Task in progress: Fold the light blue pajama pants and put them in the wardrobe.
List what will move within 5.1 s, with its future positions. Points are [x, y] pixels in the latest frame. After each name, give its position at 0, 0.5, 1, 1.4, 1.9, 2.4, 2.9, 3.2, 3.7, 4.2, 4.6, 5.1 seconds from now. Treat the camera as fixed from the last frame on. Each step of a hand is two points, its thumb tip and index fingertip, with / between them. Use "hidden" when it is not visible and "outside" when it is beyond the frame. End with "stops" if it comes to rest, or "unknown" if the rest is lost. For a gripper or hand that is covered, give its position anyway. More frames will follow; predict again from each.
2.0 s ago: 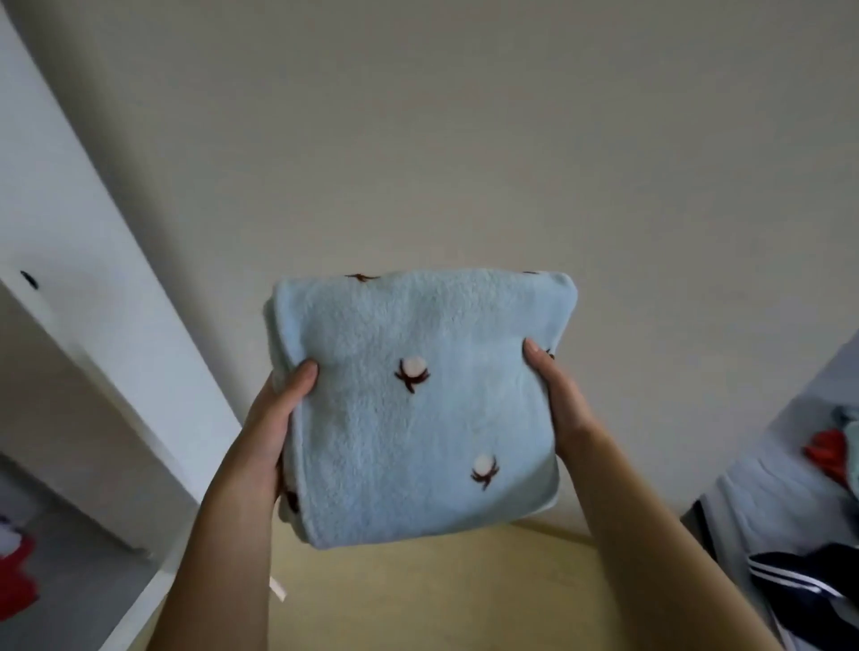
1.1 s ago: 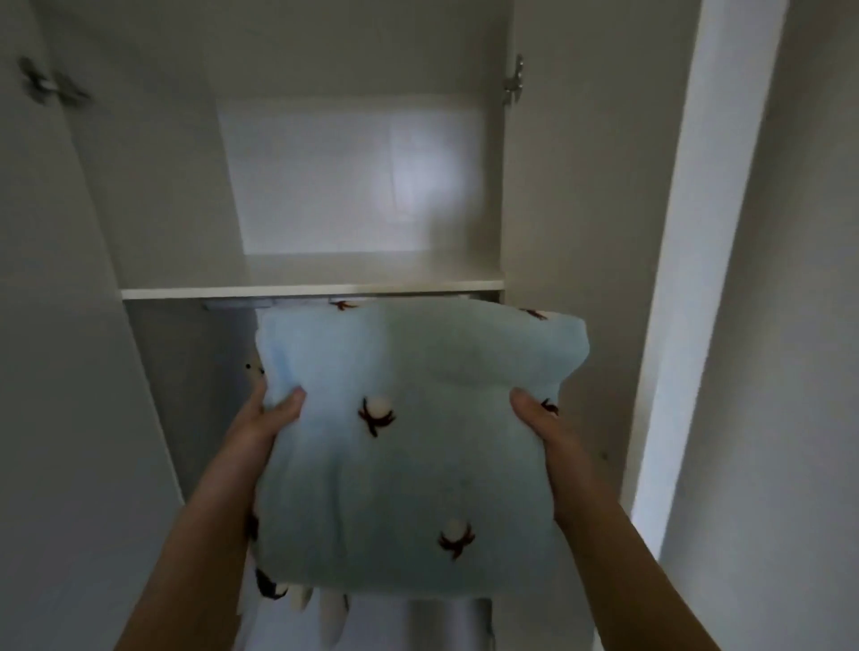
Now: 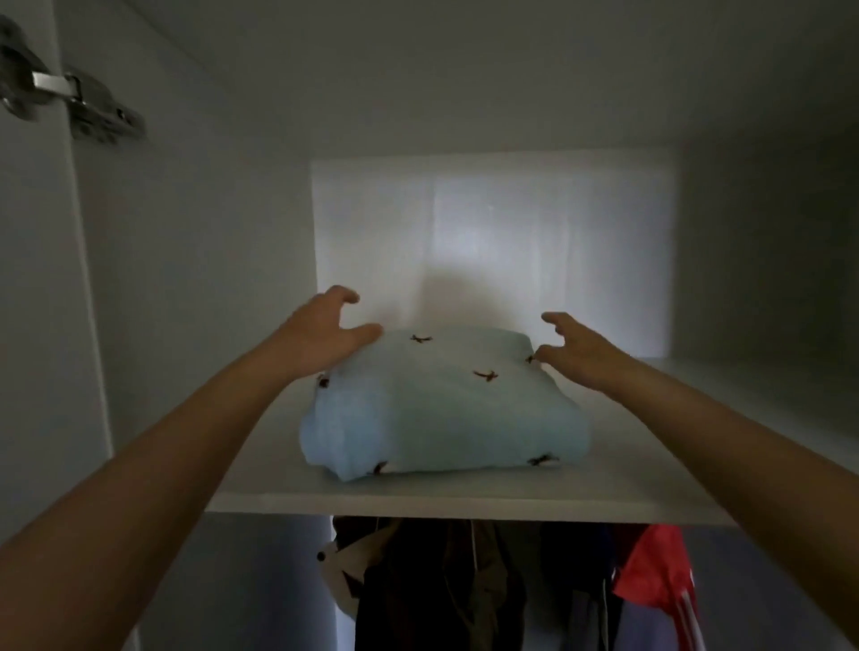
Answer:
light blue pajama pants: [440, 403] [449, 405] [415, 369] [409, 373] [410, 375] [404, 391] [383, 381] [368, 370] [364, 357] [368, 364] [365, 357] [340, 341]
left hand: [389, 326]/[360, 300] [433, 435]/[432, 369] [457, 440]/[474, 362] [378, 377]/[396, 352] [382, 408]/[411, 367] [403, 369]/[400, 343] [374, 354]/[362, 334] [365, 351]/[349, 331] [363, 341]/[348, 327] [357, 336]/[352, 326] [344, 323]/[339, 314] [416, 320]/[413, 300]
right hand: [531, 351]/[539, 315] [488, 390]/[480, 386] [527, 417]/[484, 342] [481, 401]/[451, 353] [441, 416]/[408, 359] [411, 380]/[416, 354] [381, 364]/[390, 341] [372, 355]/[375, 336] [369, 344]/[374, 330] [365, 338]/[375, 325] [382, 344]/[392, 335] [488, 361]/[486, 333]

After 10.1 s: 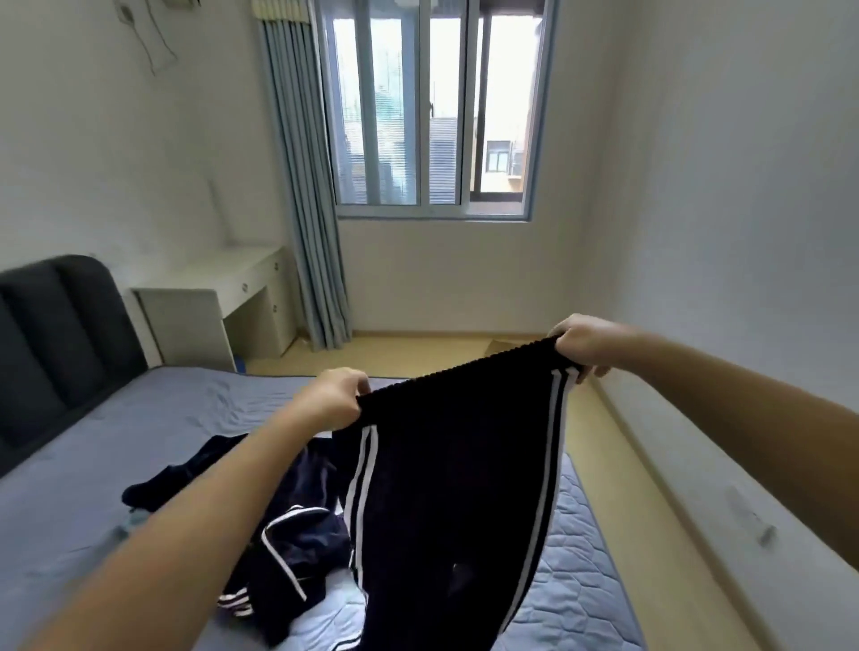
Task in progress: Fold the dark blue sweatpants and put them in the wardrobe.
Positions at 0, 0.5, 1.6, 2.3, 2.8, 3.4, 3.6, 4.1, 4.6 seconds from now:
dark blue sweatpants with white stripes: [454, 510] [477, 358] [542, 331] [538, 357] [496, 337] [525, 403] [541, 399] [527, 409] [519, 390]
left hand: [360, 402]/[368, 400] [343, 186]/[342, 163] [357, 85]/[329, 54] [463, 150]/[472, 150] [486, 144]/[531, 157] [466, 329]/[475, 316] [481, 304]/[478, 317] [476, 322]/[511, 305] [475, 336]/[491, 299]
right hand: [571, 347]/[546, 368] [625, 176]/[602, 167] [728, 65]/[781, 55] [605, 161]/[588, 136] [551, 225]/[525, 193] [539, 290]/[525, 266] [570, 281]/[560, 261] [567, 289]/[554, 271] [562, 301]/[562, 282]

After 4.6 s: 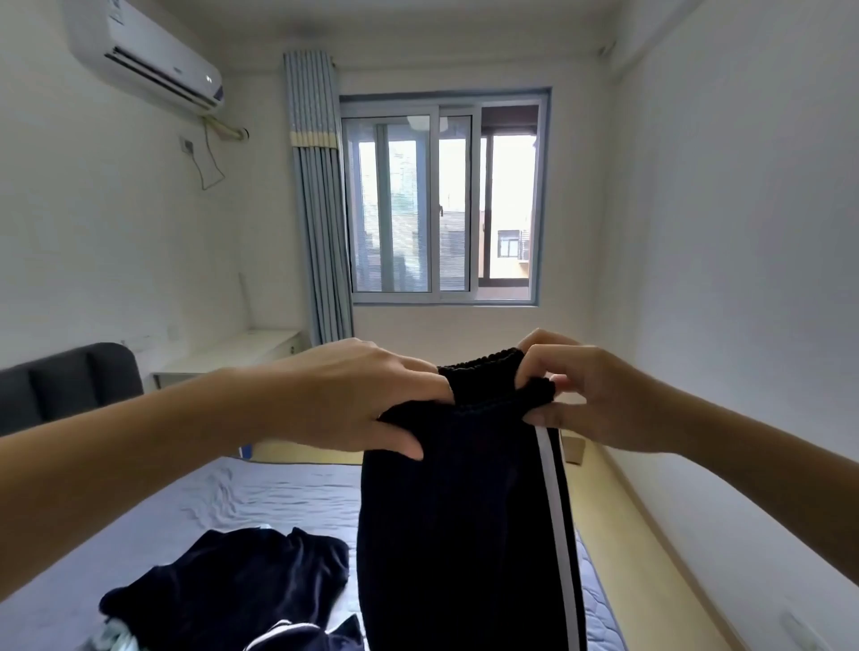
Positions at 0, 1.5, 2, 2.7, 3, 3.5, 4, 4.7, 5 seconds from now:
dark blue sweatpants with white stripes: [467, 523] [401, 502] [393, 477] [425, 453] [442, 447] [464, 467] [485, 421] outside outside
left hand: [432, 459]/[450, 420] [328, 374]/[306, 373] [375, 324]/[368, 307] [395, 312]/[399, 277] [372, 336]/[413, 323] [448, 351]/[449, 328] [462, 329]/[461, 302] outside outside
right hand: [523, 419]/[519, 403] [499, 397]/[479, 402] [475, 345]/[460, 287] [463, 301]/[463, 297] [499, 304]/[484, 315] [500, 351]/[505, 344] [517, 324]/[521, 311] outside outside

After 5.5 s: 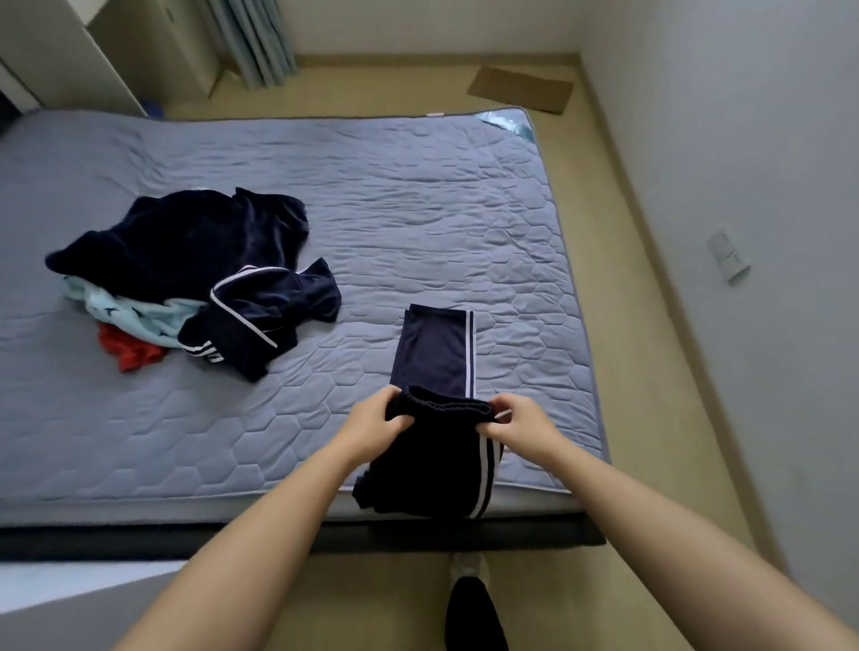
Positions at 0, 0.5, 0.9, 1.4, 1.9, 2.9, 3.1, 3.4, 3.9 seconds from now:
dark blue sweatpants with white stripes: [432, 436] [427, 395] [425, 400] [435, 412] [438, 417] [436, 435] [436, 440] [438, 399] [435, 407]
left hand: [410, 418]/[411, 404] [403, 411]/[381, 395] [390, 456]/[378, 452] [386, 453]/[365, 447] [427, 396]/[422, 370] [396, 512]/[395, 514] [389, 492]/[388, 489] [388, 372]/[396, 375] [431, 405]/[426, 378]
right hand: [478, 432]/[477, 417] [461, 418]/[471, 414] [461, 447]/[465, 449] [483, 447]/[494, 432] [443, 395]/[451, 372] [486, 501]/[486, 506] [499, 490]/[497, 475] [489, 363]/[482, 373] [437, 407]/[439, 382]

